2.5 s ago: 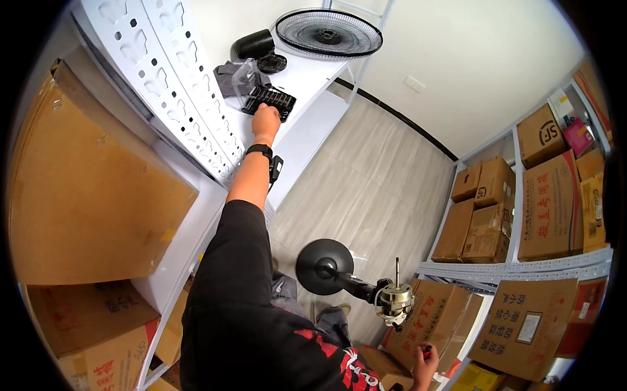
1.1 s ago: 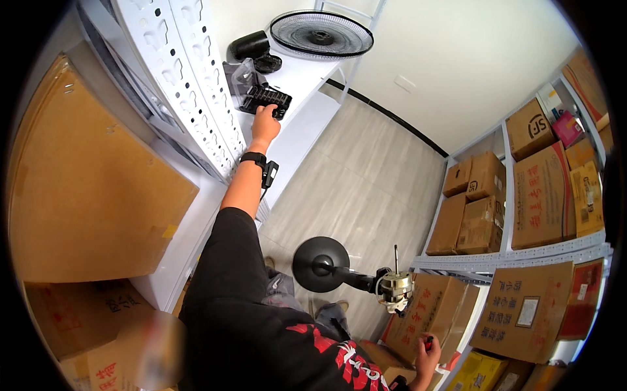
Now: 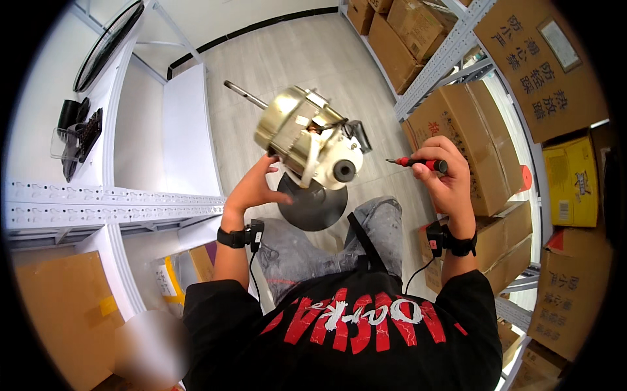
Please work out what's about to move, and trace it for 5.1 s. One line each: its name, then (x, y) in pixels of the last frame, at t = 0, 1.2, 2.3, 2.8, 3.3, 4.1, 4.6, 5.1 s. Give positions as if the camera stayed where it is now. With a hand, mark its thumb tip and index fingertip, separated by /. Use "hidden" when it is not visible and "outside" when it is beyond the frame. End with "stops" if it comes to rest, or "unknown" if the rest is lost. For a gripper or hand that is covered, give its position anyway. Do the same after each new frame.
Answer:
black pedestal fan with exposed motor: (309, 168) (311, 184) (303, 224) (301, 187) (293, 183) (313, 190) (318, 181) (326, 181)
red and black screwdriver: (419, 163) (410, 205) (341, 152) (326, 121) (299, 132) (378, 181) (379, 183) (374, 169)
left hand: (288, 202)/(284, 154) (318, 156)/(302, 139) (332, 160)/(269, 85) (290, 84)/(261, 64) (264, 75)/(254, 62) (251, 80)/(266, 67) (262, 57)/(255, 76) (263, 60)/(263, 79)
right hand: (412, 168)/(418, 159) (401, 209)/(404, 196) (323, 157)/(338, 153) (307, 127)/(327, 133) (289, 138)/(309, 142) (366, 186)/(379, 168) (366, 202)/(382, 183) (366, 183)/(375, 167)

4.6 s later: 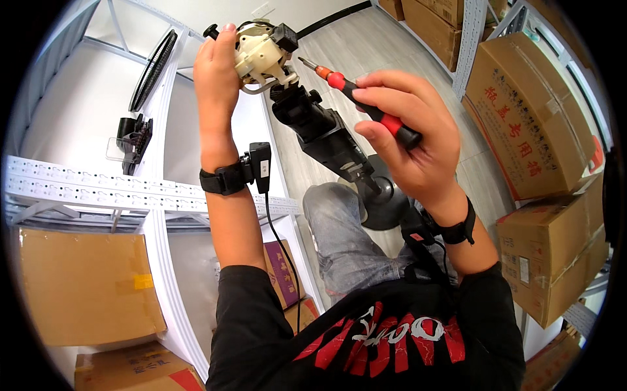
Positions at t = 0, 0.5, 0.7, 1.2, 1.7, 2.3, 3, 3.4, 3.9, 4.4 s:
black pedestal fan with exposed motor: (318, 132) (319, 130) (319, 128) (314, 130) (291, 126) (284, 143) (282, 169) (276, 172) (274, 171) (272, 170)
red and black screwdriver: (361, 98) (354, 86) (351, 85) (397, 75) outside outside (232, 5) (237, 8) (225, 12) (201, 25)
left hand: (227, 28)/(240, 49) (223, 29)/(242, 47) (224, 28)/(244, 46) (224, 51)/(241, 41) (257, 73)/(229, 40) (289, 91)/(240, 45) (310, 119)/(226, 52) (308, 122)/(225, 53) (304, 120)/(224, 52) (302, 119)/(221, 51)
right hand: (351, 129)/(362, 96) (350, 106)/(354, 82) (339, 107)/(350, 81) (415, 97)/(420, 70) outside outside (224, 6)/outside (228, 15)/outside (211, 8)/outside (195, 25)/(186, 11)

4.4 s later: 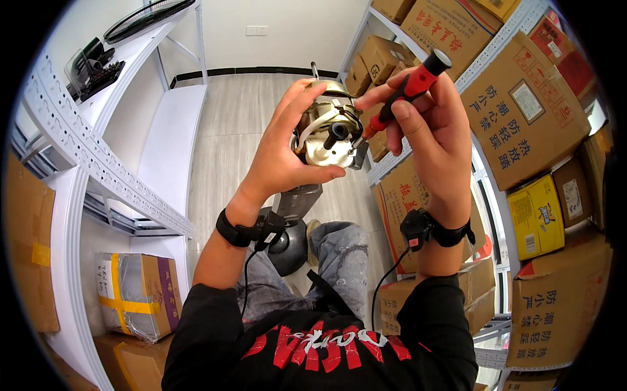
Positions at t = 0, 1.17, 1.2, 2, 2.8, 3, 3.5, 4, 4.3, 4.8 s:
red and black screwdriver: (397, 101) (402, 97) (402, 95) (394, 82) (407, 95) (400, 86) (395, 84) (399, 83) (404, 88) (392, 100)
left hand: (340, 172)/(327, 87) (342, 170)/(325, 88) (342, 171)/(325, 88) (336, 161)/(319, 84) (332, 159)/(312, 81) stops
right hand: (396, 97)/(395, 80) (383, 94)/(395, 87) (383, 94)/(393, 86) (377, 76)/(378, 71) (384, 98)/(392, 76) (376, 89)/(391, 82) (390, 80)/(375, 56) (381, 62)/(387, 73) (387, 67)/(404, 81) (383, 101)/(374, 97)

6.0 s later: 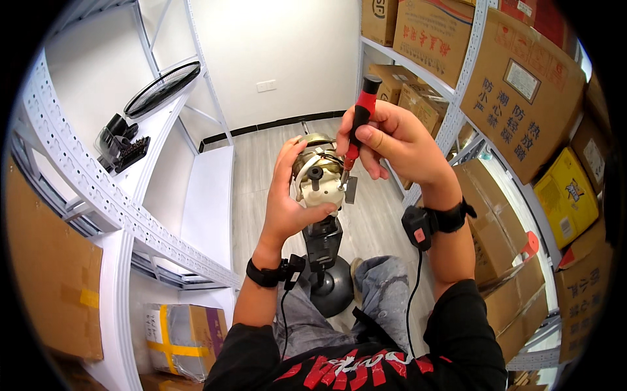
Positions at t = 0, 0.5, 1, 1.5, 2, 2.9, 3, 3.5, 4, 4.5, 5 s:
right hand: (353, 132)/(344, 130) (334, 132)/(343, 127) (342, 130)/(340, 128) (347, 136)/(348, 111) (346, 129)/(349, 119) (362, 124)/(349, 121) (357, 125)/(352, 118) (355, 125)/(350, 123) (352, 124)/(366, 121) (351, 130)/(351, 119) (353, 133)/(350, 123)

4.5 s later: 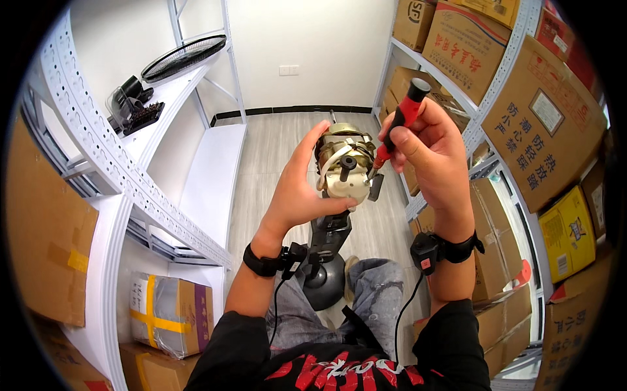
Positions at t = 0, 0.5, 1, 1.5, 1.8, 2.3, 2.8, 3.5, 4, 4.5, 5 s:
right hand: (391, 126)/(391, 115) (392, 130)/(390, 119) (388, 130)/(384, 125) (385, 129)/(390, 117) (391, 126)/(386, 120) (383, 127)/(390, 118) (399, 118)/(397, 103) (386, 121)/(387, 113) (398, 119)/(394, 119) (392, 124)/(391, 116) (398, 123)/(382, 122)

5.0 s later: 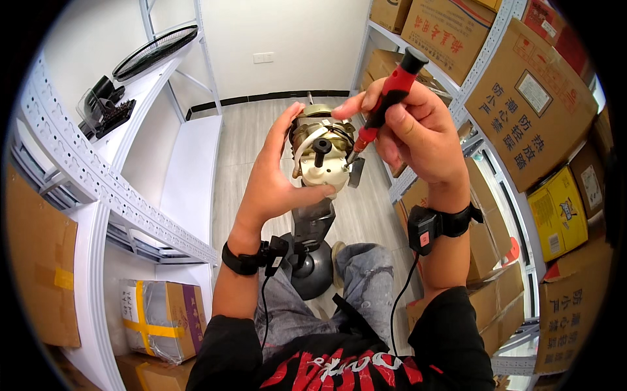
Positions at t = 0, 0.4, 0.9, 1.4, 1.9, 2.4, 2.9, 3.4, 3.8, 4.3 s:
black pedestal fan with exposed motor: (313, 214) (316, 216) (317, 217) (319, 217) (321, 217) (320, 216) (329, 212) (333, 211) (314, 215) (304, 220)
red and black screwdriver: (383, 105) (379, 102) (377, 96) (380, 94) (374, 97) (373, 100) (371, 74) (355, 74) (375, 91) (377, 101)
left hand: (330, 189)/(301, 106) (330, 188)/(300, 105) (328, 186)/(297, 101) (329, 187)/(296, 102) (328, 186)/(296, 102) (324, 184)/(293, 101) (316, 180)/(284, 102) (314, 178)/(274, 101) (331, 189)/(301, 105) (337, 187)/(304, 103)
right hand: (387, 102)/(368, 101) (361, 107)/(379, 102) (378, 99)/(357, 101) (368, 98)/(370, 100) (360, 97)/(363, 99) (376, 92)/(354, 99) (349, 87)/(363, 83) (333, 101)/(360, 83) (365, 100)/(361, 81) (376, 95)/(378, 82)

